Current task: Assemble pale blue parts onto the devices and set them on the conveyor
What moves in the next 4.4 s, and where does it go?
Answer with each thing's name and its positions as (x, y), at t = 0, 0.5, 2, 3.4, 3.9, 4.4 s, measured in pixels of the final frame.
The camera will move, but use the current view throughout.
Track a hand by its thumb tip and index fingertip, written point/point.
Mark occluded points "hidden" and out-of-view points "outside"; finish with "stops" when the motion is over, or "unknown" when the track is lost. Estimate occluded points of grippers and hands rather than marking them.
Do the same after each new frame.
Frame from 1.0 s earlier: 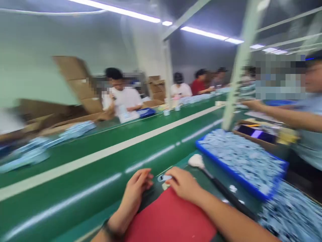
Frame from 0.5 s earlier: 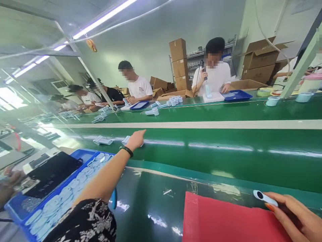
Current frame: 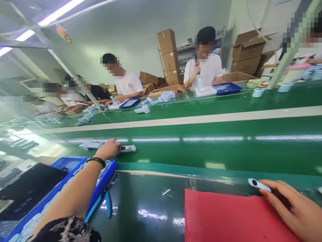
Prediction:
pale blue cover with black oval: (256, 182) (259, 182) (224, 213) (213, 138) stops
pale blue handheld fan device: (157, 167) (247, 224) (229, 222) (211, 136) stops
pale blue handheld fan device: (91, 145) (91, 145) (91, 145) (91, 145) (94, 142) (138, 138)

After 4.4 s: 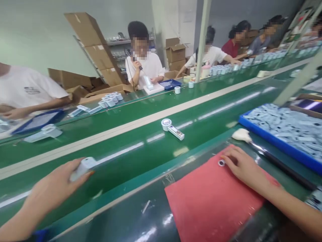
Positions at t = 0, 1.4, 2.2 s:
pale blue handheld fan device: (83, 168) (255, 189) (246, 179)
pale blue cover with black oval: (222, 162) (219, 179) (209, 175)
left hand: (86, 169)/(85, 165) (217, 181)/(216, 181) (196, 171)/(198, 168)
right hand: (223, 155)/(222, 160) (221, 176)/(220, 176) (238, 178)/(229, 167)

